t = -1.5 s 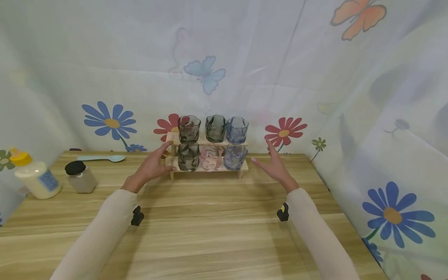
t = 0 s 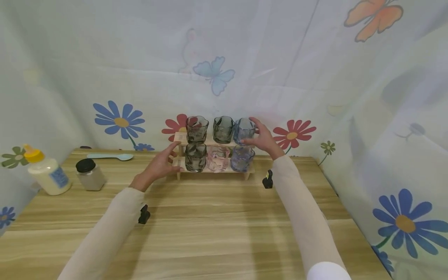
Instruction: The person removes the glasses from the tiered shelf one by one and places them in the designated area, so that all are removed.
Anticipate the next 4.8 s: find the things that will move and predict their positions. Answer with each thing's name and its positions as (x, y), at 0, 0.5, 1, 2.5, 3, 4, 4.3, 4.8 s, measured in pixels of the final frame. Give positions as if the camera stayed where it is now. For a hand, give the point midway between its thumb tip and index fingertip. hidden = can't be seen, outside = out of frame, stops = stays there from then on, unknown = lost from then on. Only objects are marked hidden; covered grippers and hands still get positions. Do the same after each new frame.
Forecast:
blue glass tumbler: (244, 131) (244, 132) (243, 132) (251, 132) (257, 135) (269, 147) (271, 152) (273, 162)
right hand: (241, 129) (235, 127) (235, 127) (243, 126) (248, 129) (259, 141) (261, 147) (263, 156)

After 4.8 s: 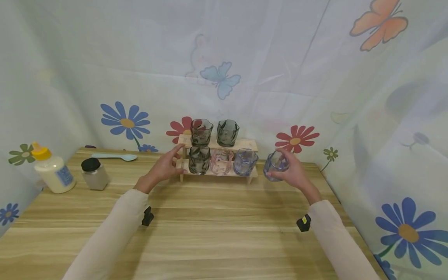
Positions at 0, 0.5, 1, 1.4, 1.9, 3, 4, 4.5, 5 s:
blue glass tumbler: (276, 166) (276, 173) (272, 177) (272, 181) (273, 184) (274, 187) stops
right hand: (266, 160) (266, 167) (265, 172) (265, 175) (265, 180) (266, 183) (265, 158) (252, 142) (240, 135)

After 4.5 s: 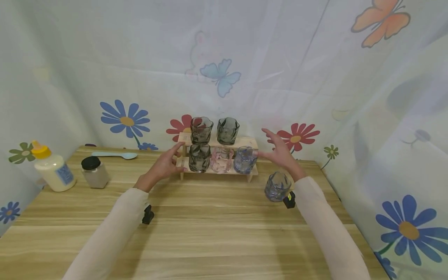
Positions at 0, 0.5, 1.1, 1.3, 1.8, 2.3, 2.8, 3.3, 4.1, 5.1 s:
grey-green glass tumbler: (227, 131) (227, 131) (227, 131) (228, 131) (228, 131) (228, 132) (228, 132) (228, 132) (232, 131) (240, 129)
right hand: (253, 140) (240, 134) (226, 128) (224, 128) (220, 127) (218, 127) (218, 127) (218, 128) (222, 125) (232, 125)

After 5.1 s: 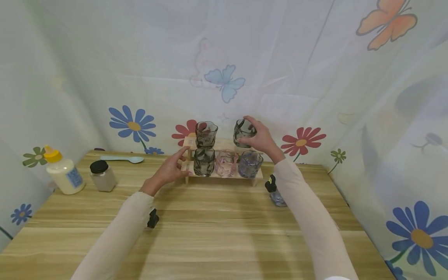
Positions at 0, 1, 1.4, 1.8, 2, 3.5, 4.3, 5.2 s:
grey-green glass tumbler: (244, 133) (260, 140) (269, 144) (275, 148) (277, 149) (303, 168) (309, 176) (307, 188)
right hand: (236, 129) (252, 136) (259, 140) (264, 143) (267, 144) (293, 161) (300, 170) (298, 181)

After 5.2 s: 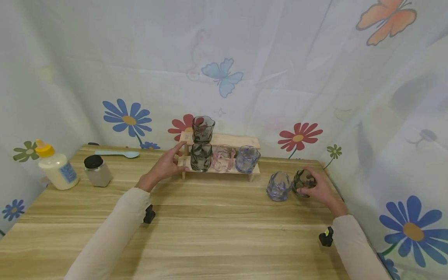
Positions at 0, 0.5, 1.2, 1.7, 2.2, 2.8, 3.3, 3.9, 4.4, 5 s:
right hand: (294, 177) (293, 179) (294, 175) (283, 155) (252, 142) (229, 136) (213, 132) (200, 129) (195, 127) (194, 127)

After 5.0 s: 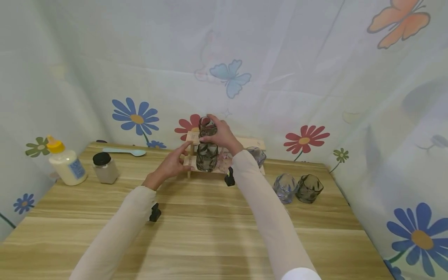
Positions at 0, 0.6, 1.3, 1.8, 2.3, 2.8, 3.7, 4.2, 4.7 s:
smoky grey glass tumbler: (208, 129) (208, 129) (209, 129) (215, 126) (223, 127) (235, 128) (255, 134) (269, 141) (282, 146)
right hand: (200, 127) (200, 126) (201, 125) (206, 122) (215, 122) (227, 124) (246, 130) (259, 136) (273, 141)

